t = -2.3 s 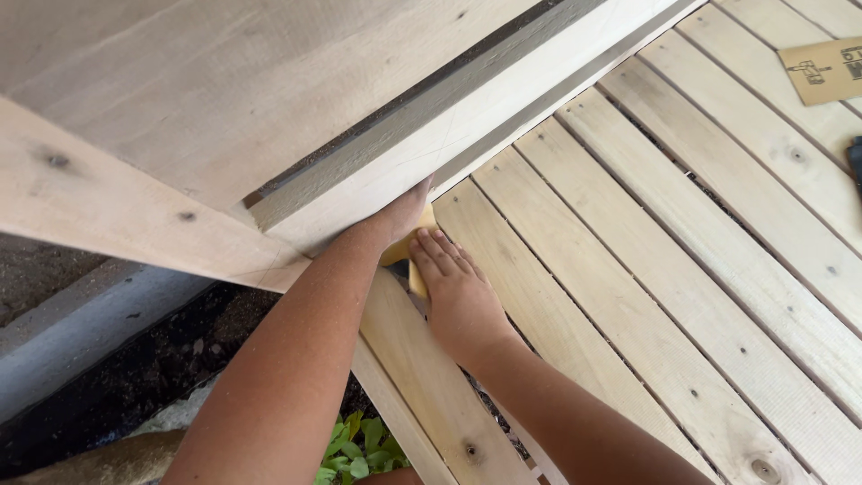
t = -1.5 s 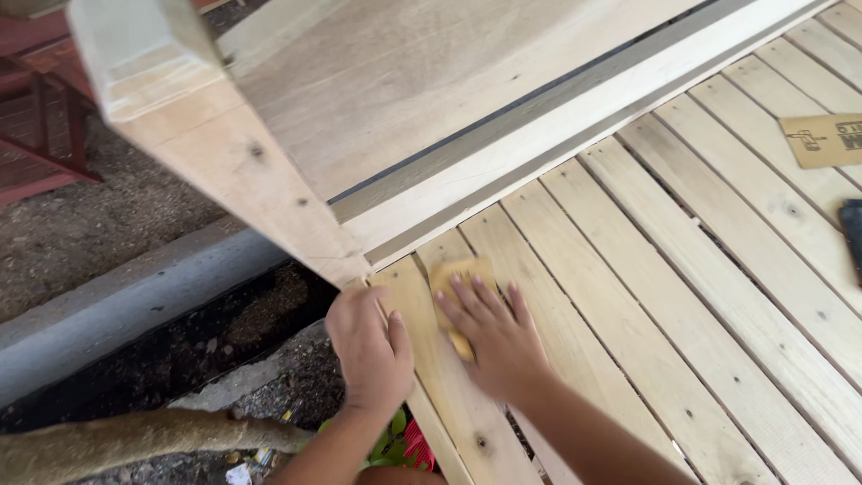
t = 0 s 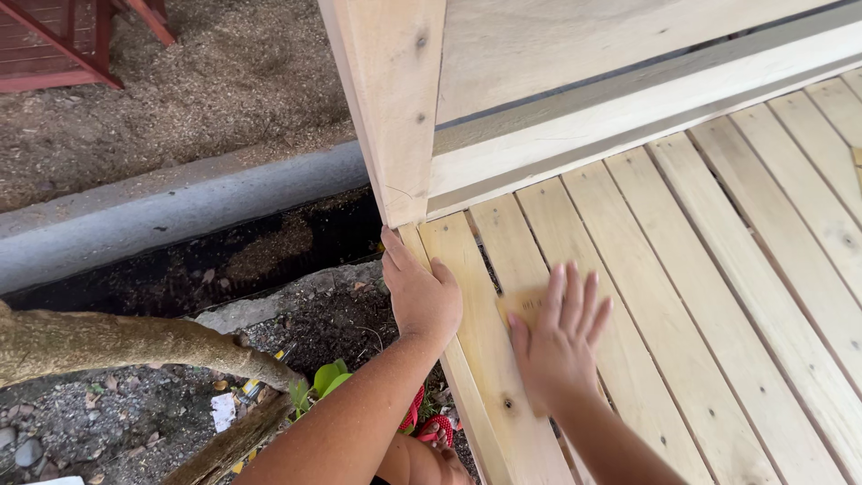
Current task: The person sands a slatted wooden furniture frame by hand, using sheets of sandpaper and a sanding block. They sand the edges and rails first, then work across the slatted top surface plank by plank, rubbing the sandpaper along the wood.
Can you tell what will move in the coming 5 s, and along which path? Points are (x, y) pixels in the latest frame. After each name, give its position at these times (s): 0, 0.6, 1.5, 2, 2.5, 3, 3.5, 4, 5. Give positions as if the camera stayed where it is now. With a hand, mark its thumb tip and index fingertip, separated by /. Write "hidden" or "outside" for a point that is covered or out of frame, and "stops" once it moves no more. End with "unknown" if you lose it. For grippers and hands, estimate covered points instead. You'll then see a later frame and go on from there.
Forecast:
folded tan sandpaper with black grit: (541, 327) (531, 309) (521, 266) (541, 320) (519, 272) (507, 245) (536, 308) (544, 324) (581, 353)
right hand: (513, 313)/(562, 267) (503, 290)/(574, 243) (484, 249)/(549, 203) (507, 295)/(555, 253) (491, 253)/(533, 220) (478, 228)/(522, 194) (505, 290)/(546, 252) (519, 312)/(543, 269) (543, 368)/(537, 323)

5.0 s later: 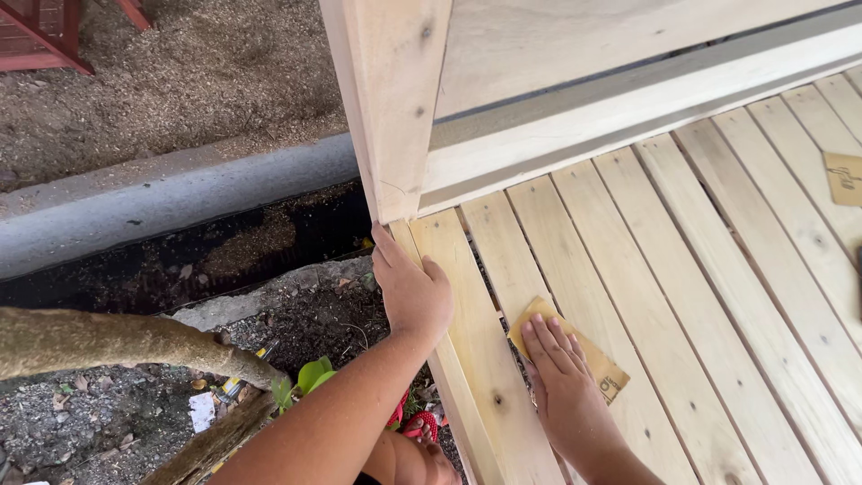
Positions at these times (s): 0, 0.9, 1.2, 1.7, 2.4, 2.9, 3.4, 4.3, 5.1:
folded tan sandpaper with black grit: (567, 349) (547, 308) (528, 257) (513, 241) (557, 305) (560, 316) (554, 254) (573, 317) (580, 262)
left hand: (426, 260)/(371, 225) (420, 263)/(366, 226) (418, 259)/(365, 223) (417, 260)/(364, 225) (475, 255)/(464, 194) (473, 247)/(459, 185) stops
right hand: (530, 364)/(525, 320) (505, 306)/(497, 275) (492, 253)/(485, 224) (479, 248)/(470, 219) (519, 308)/(510, 274) (520, 312)/(516, 277) (515, 253)/(513, 219) (536, 306)/(536, 276) (542, 252)/(544, 224)

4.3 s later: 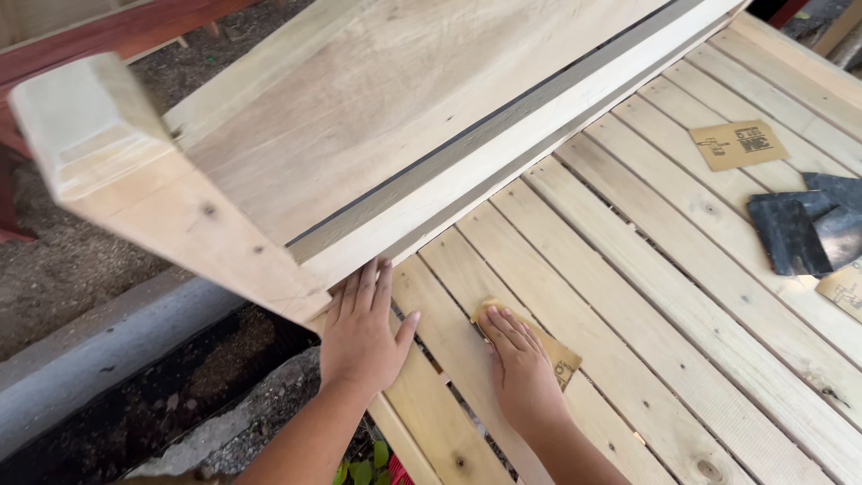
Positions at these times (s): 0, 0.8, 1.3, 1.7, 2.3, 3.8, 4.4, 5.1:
folded tan sandpaper with black grit: (529, 344) (521, 288) (522, 331) (522, 269) (544, 232) (416, 336) (423, 313) (442, 347)
left hand: (415, 314)/(382, 258) (410, 313)/(382, 259) (414, 315)/(381, 261) (412, 312)/(383, 257) (405, 312)/(378, 263) (362, 300)/(364, 267) stops
right hand: (493, 344)/(484, 314) (484, 290)/(478, 263) (486, 327)/(477, 299) (487, 261)/(482, 234) (510, 226)/(504, 199) (384, 374)/(365, 347) (395, 342)/(378, 309) (416, 377)/(393, 341)

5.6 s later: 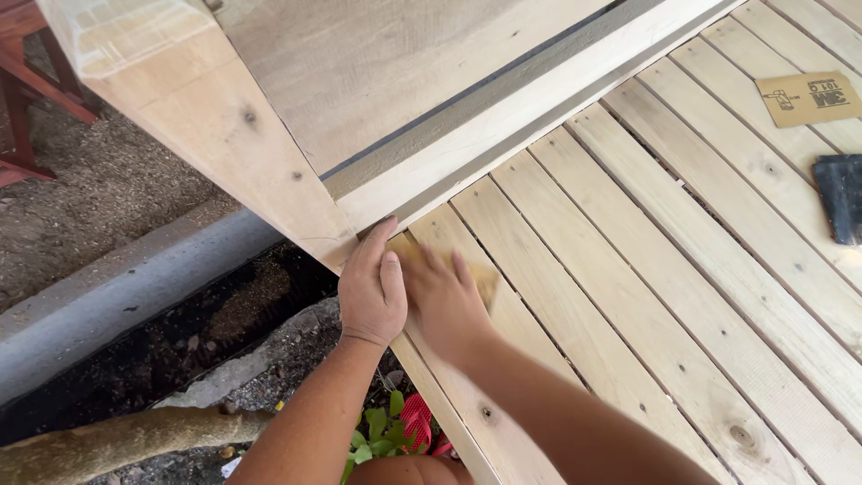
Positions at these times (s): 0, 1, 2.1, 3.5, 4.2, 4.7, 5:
folded tan sandpaper with black grit: (444, 273) (451, 292) (414, 268) (400, 281) (386, 283) (397, 297) (525, 478)
left hand: (390, 253)/(390, 219) (387, 250)/(389, 221) (437, 316)/(451, 260) (397, 335)/(405, 339) (415, 332)/(396, 336) (422, 345)/(412, 354) outside
right hand: (413, 309)/(398, 267) (416, 313)/(397, 278) (432, 311)/(422, 292) (675, 442)/(690, 425) (656, 431)/(679, 408) (654, 426)/(678, 404) (654, 424)/(678, 404)

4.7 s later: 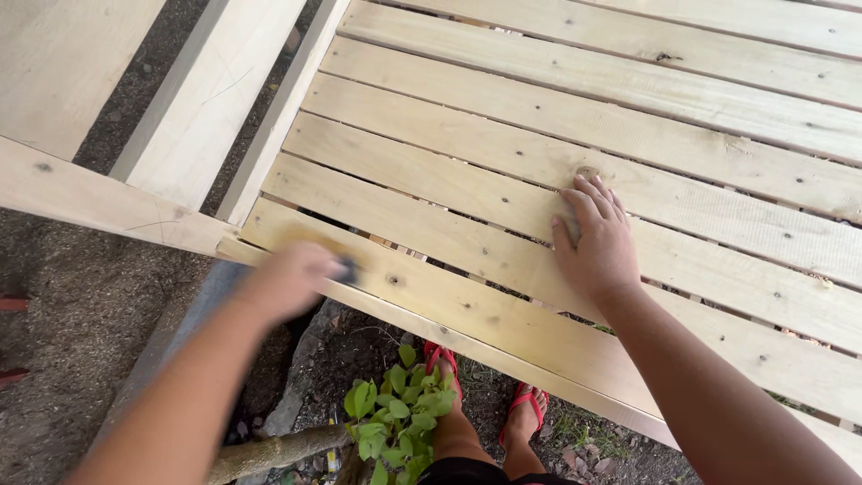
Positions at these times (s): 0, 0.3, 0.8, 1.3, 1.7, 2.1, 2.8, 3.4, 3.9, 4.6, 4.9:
folded tan sandpaper with black grit: (310, 256) (493, 324) (279, 137) (346, 137) (326, 107) (533, 118) (444, 88) (677, 105) (372, 30) (515, 49) (627, 84)
left hand: (356, 280)/(355, 293) (506, 345)/(498, 345) (313, 135)/(306, 149) (383, 164)/(385, 128) (363, 102)/(360, 98) (556, 123)/(570, 108) (475, 95)/(486, 80) (715, 120)/(725, 103) (418, 32)/(419, 9) (539, 68)/(555, 50) (654, 108)/(667, 86)
right hand: (559, 219)/(568, 191) (560, 218)/(569, 192) (586, 174)/(599, 141) (584, 155)/(618, 111) (582, 159)/(617, 119) (608, 161)/(646, 126) (639, 158)/(688, 126) (631, 158)/(694, 135) (613, 150)/(675, 129) (735, 173)/(796, 157) (723, 176)/(790, 157)

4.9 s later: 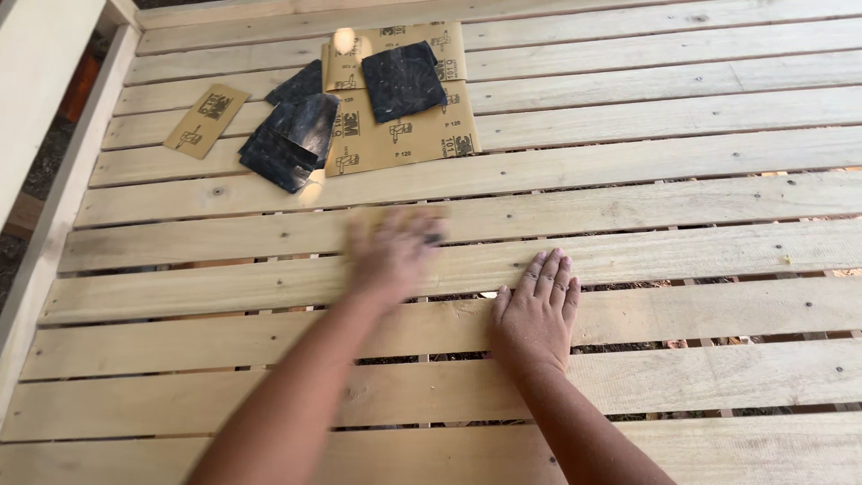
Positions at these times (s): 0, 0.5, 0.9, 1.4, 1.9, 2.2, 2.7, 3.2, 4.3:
folded tan sandpaper with black grit: (396, 232) (414, 247) (443, 240) (473, 209) (419, 232) (440, 239) (458, 261) (189, 288) (462, 278)
left hand: (427, 245)/(433, 220) (456, 268)/(474, 247) (481, 265)/(499, 244) (499, 233)/(512, 212) (451, 250)/(460, 225) (463, 261)/(470, 240) (475, 289)/(485, 267) (240, 288)/(235, 260) (501, 310)/(518, 282)
right hand: (508, 287)/(549, 252) (506, 289)/(550, 254) (505, 289)/(549, 253) (503, 289)/(548, 254) (513, 284)/(556, 251) (524, 284)/(562, 249) (535, 277)/(567, 243) (549, 283)/(571, 246) (560, 290)/(599, 258)

